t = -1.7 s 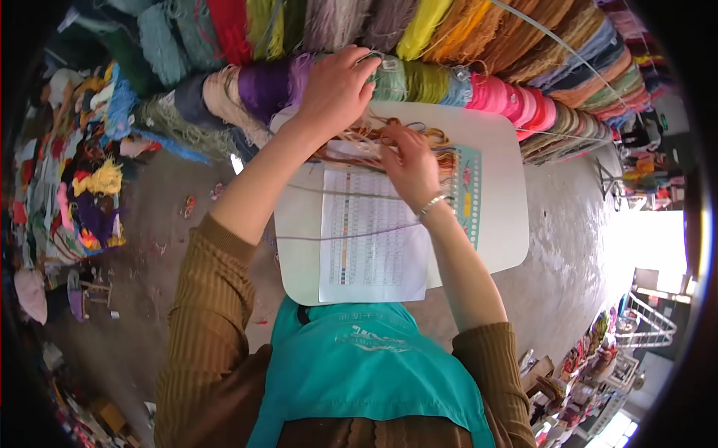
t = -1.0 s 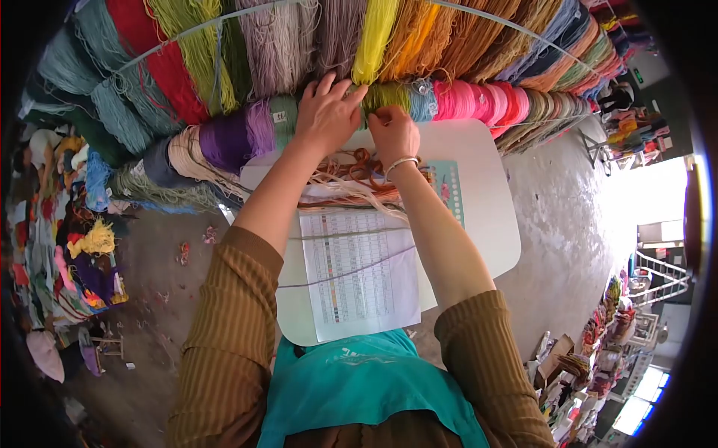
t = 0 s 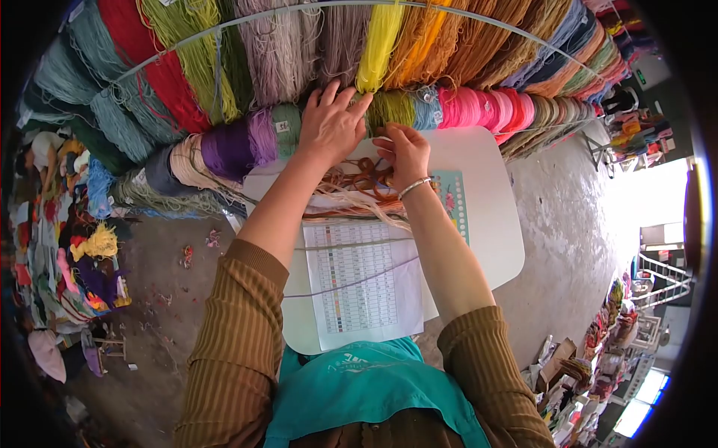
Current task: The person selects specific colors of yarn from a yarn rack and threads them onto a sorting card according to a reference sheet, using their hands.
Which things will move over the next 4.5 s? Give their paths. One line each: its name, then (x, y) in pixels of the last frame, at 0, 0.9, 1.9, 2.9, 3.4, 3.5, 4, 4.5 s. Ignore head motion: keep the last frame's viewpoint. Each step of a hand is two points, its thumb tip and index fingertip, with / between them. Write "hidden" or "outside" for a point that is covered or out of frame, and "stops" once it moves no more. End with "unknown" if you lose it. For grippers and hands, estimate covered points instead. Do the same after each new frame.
olive green yarn strand: (381, 132) (385, 138) (392, 150) (450, 175) (415, 128) (416, 129) (410, 136) (416, 164)
right hand: (391, 127)/(387, 124) (396, 130)/(391, 127) (401, 140)/(398, 139) (479, 194)/(472, 186) (375, 127)/(382, 127) (376, 126)/(382, 126) (383, 125)/(385, 127) (421, 156)/(416, 155)

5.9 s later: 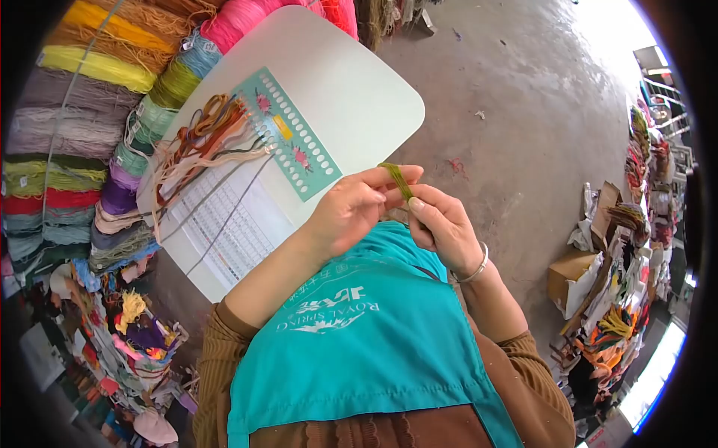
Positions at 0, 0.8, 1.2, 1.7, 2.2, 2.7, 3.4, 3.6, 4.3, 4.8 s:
olive green yarn strand: (399, 181) (362, 168) (360, 174) (363, 175) (371, 174) (472, 165) (406, 182) (338, 179) (291, 147) (292, 151)
left hand: (386, 190)/(416, 174) (362, 185)/(386, 169) (353, 183)/(373, 162) (352, 181)/(374, 166) (357, 181)/(375, 167) (450, 176)/(454, 171) (391, 169)/(400, 152) (317, 177)/(313, 161) (266, 180)/(272, 168) (276, 163)/(279, 155)
right hand: (414, 204)/(390, 199) (377, 183)/(369, 177) (382, 178)/(375, 182) (384, 177)/(376, 184) (379, 188)/(374, 185) (485, 168)/(476, 165) (378, 202)/(375, 123) (330, 192)/(320, 153) (285, 151)/(287, 146) (284, 155)/(284, 149)

